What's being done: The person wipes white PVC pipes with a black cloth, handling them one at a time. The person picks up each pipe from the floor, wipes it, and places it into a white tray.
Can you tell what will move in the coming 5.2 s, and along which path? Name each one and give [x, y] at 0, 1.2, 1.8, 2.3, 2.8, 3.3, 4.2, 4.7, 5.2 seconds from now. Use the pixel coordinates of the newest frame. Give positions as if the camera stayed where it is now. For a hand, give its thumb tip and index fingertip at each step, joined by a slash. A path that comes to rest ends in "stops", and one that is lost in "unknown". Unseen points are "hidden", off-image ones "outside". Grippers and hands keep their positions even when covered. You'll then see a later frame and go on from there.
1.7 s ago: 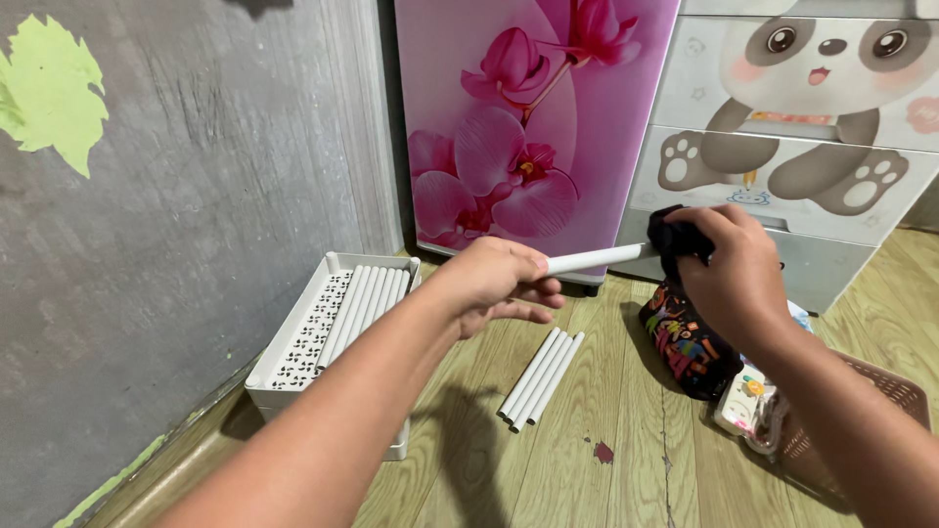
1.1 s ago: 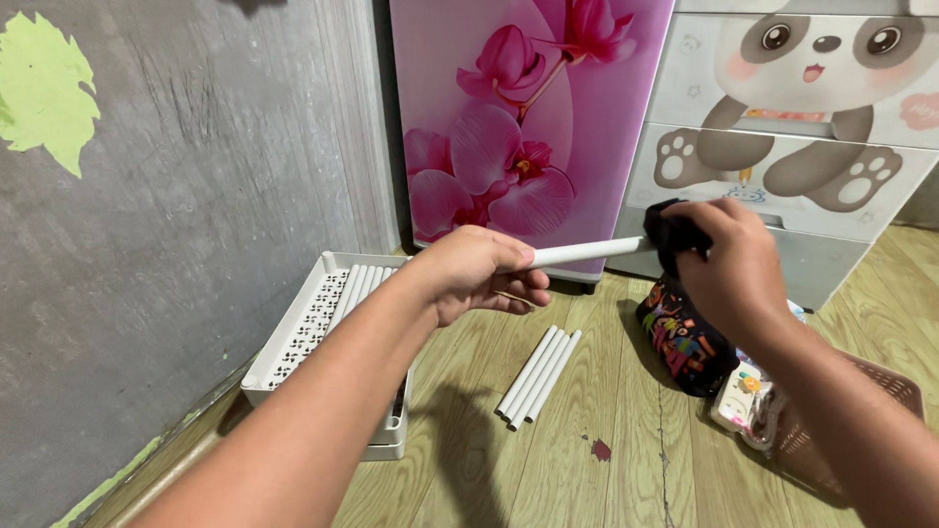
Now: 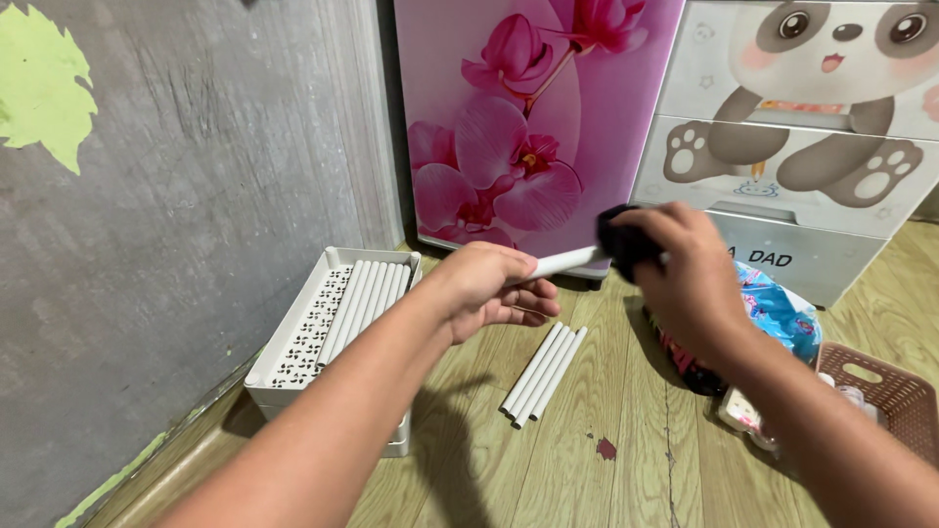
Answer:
black cloth: [624, 242] [608, 238] [582, 253] [629, 242] [644, 245] [617, 246] [650, 237] [641, 237] [634, 244]
left hand: [530, 259]/[544, 280] [537, 266]/[552, 269] [540, 276]/[552, 283] [544, 268]/[561, 277] [537, 258]/[547, 272] [539, 261]/[552, 275] [528, 256]/[541, 272] [506, 246]/[522, 266] [515, 249]/[529, 270]
right hand: [643, 263]/[619, 220] [621, 261]/[602, 220] [574, 275]/[579, 244] [632, 257]/[619, 223] [657, 265]/[648, 212] [633, 263]/[611, 230] [642, 255]/[655, 230] [638, 261]/[649, 204] [625, 267]/[645, 228]

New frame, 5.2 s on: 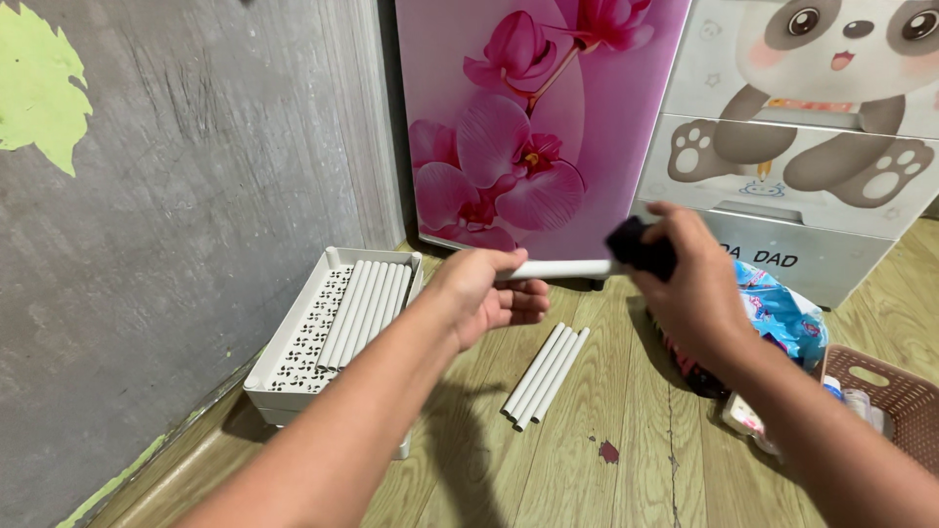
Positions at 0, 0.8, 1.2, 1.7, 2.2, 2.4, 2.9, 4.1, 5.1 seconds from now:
black cloth: [640, 248] [656, 245] [585, 264] [605, 251] [668, 237] [582, 266] [649, 244] [681, 246] [612, 268]
left hand: [517, 252]/[531, 274] [503, 244]/[519, 267] [521, 265]/[542, 282] [531, 274]/[553, 284] [527, 275]/[546, 276] [535, 282]/[549, 286] [538, 266]/[555, 268] [518, 255]/[537, 266] [536, 260]/[538, 285]
right hand: [630, 271]/[652, 231] [653, 263]/[660, 216] [596, 292]/[586, 240] [618, 276]/[610, 231] [669, 256]/[673, 214] [594, 288]/[586, 246] [643, 268]/[658, 225] [677, 266]/[696, 226] [610, 295]/[614, 250]

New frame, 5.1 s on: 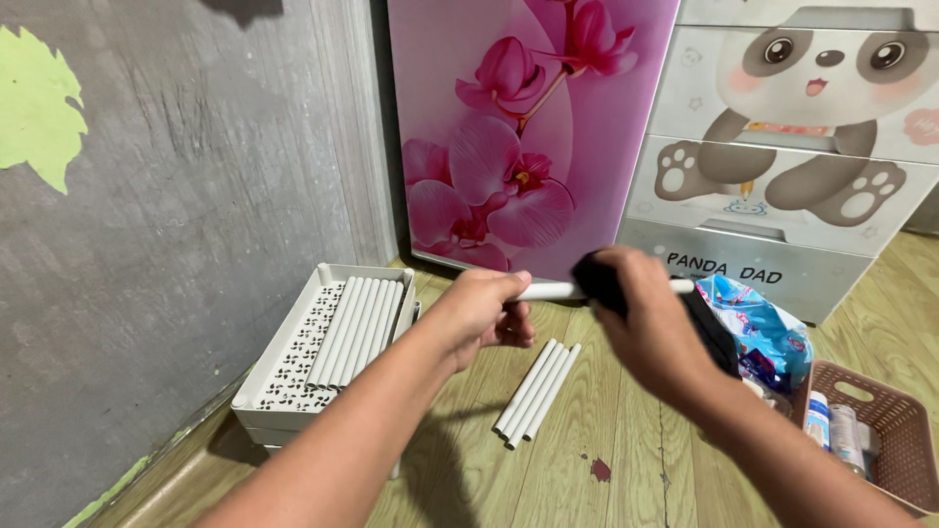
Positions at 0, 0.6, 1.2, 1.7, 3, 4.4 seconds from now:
white PVC pipe: [587, 290] [602, 284] [609, 285] [612, 283] [593, 280] [609, 295]
black cloth: [599, 282] [576, 280] [590, 278] [596, 276] [618, 269] [584, 288]
left hand: [525, 274]/[527, 299] [529, 273]/[529, 292] [539, 285]/[552, 289] [538, 280]/[550, 268] [522, 280]/[538, 265] [527, 298]/[543, 283]
right hand: [597, 308]/[601, 264] [574, 310]/[575, 258] [594, 300]/[593, 252] [599, 295]/[590, 248] [617, 290]/[606, 248] [587, 299]/[570, 263]

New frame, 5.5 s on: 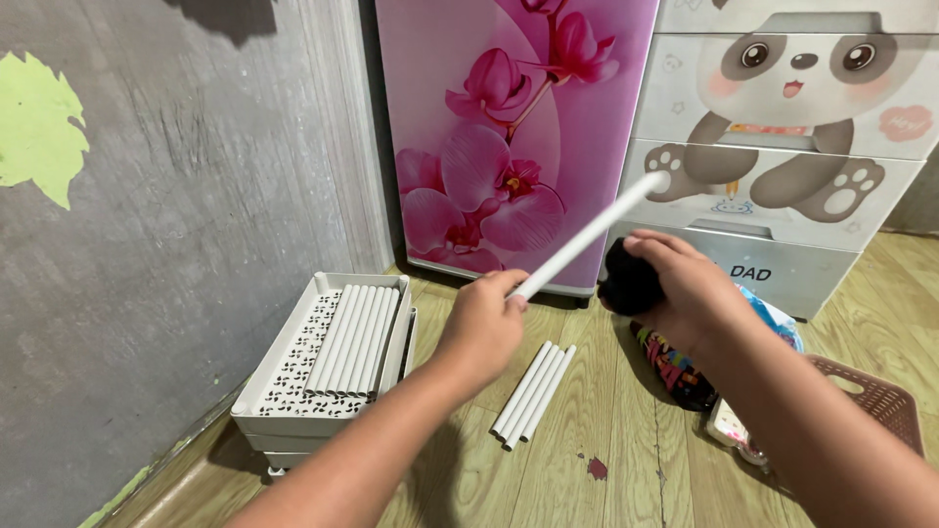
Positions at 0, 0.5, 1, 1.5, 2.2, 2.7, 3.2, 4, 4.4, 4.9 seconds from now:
white PVC pipe: [584, 239] [577, 285] [582, 282] [596, 278] [599, 259] [585, 258] [587, 276] [573, 271] [587, 277] [568, 266]
black cloth: [629, 279] [564, 285] [559, 286] [666, 252] [731, 250] [711, 235] [585, 269] [679, 256] [565, 280] [691, 258]
left hand: [521, 293]/[528, 277] [525, 304]/[540, 317] [520, 295]/[542, 297] [521, 298]/[541, 291] [509, 288]/[529, 273] [513, 283]/[525, 277] [517, 291]/[524, 285] [514, 276]/[525, 262] [531, 290]/[538, 274] [509, 257]/[516, 244]
right hand: [636, 243]/[631, 238] [581, 300]/[550, 269] [578, 302]/[549, 264] [666, 273]/[653, 228] [723, 262]/[731, 217] [700, 245]/[714, 207] [594, 293]/[579, 256] [679, 273]/[678, 230] [572, 302]/[555, 255] [689, 269]/[688, 228]

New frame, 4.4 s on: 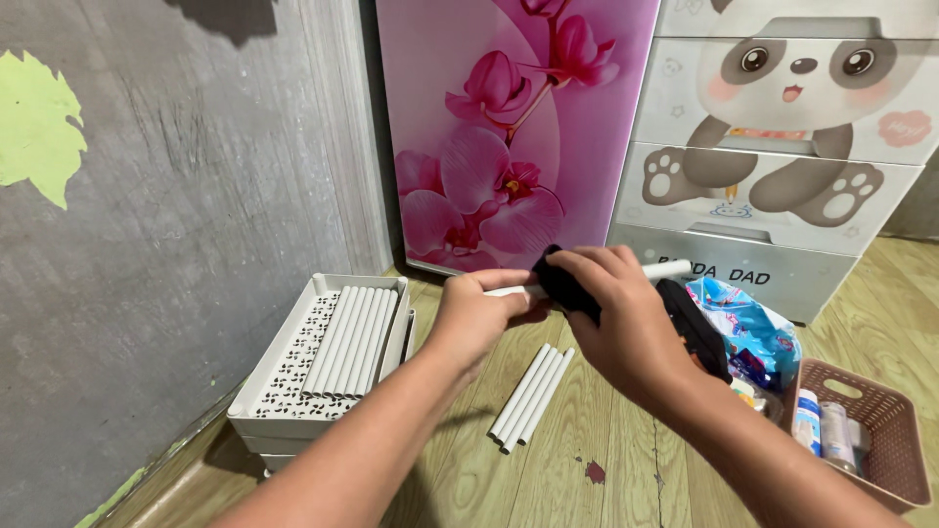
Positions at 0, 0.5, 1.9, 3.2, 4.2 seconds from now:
white PVC pipe: [587, 280] [568, 268] [563, 274] [495, 256] [573, 269]
black cloth: [565, 283] [691, 261] [638, 274] [609, 305] [561, 293]
left hand: [531, 292]/[539, 277] [510, 259]/[516, 247] [503, 265]/[512, 256] [470, 255]/[393, 241] [515, 288]/[530, 290]
right hand: [572, 305]/[555, 258] [689, 273]/[688, 231] [637, 297]/[616, 248] [579, 302]/[585, 270] [572, 315]/[557, 267]

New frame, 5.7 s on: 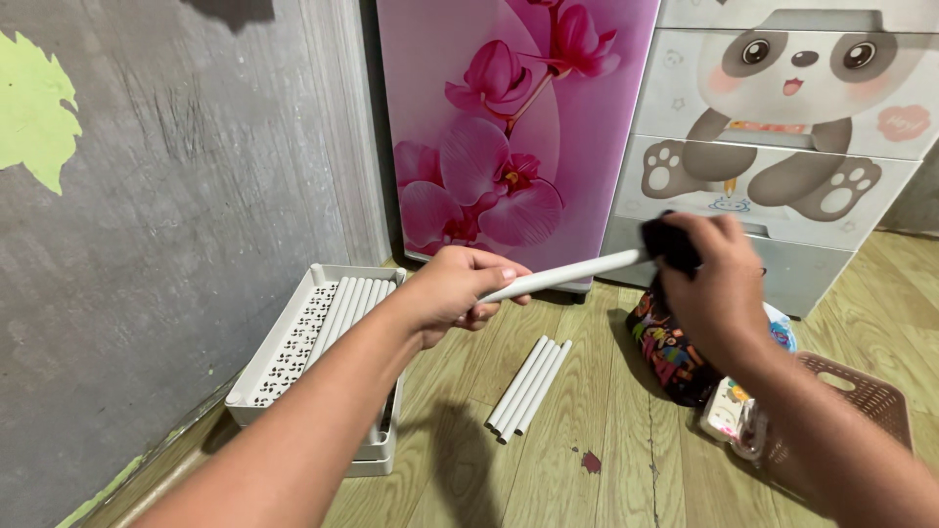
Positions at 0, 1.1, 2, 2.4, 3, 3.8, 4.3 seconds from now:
white PVC pipe: [577, 271] [595, 269] [586, 273] [591, 267] [580, 267] [584, 281] [590, 288]
black cloth: [669, 249] [554, 293] [601, 268] [640, 253] [622, 252] [557, 292] [652, 257]
left hand: [511, 272]/[532, 279] [526, 287]/[537, 283] [519, 290]/[535, 281] [523, 287]/[537, 276] [520, 284]/[543, 274] [533, 299]/[551, 289] [538, 302]/[554, 283]
right hand: [665, 262]/[667, 215] [559, 313]/[548, 262] [609, 292]/[599, 245] [637, 280]/[636, 232] [631, 280]/[618, 234] [571, 320]/[553, 274] [651, 280]/[651, 231]

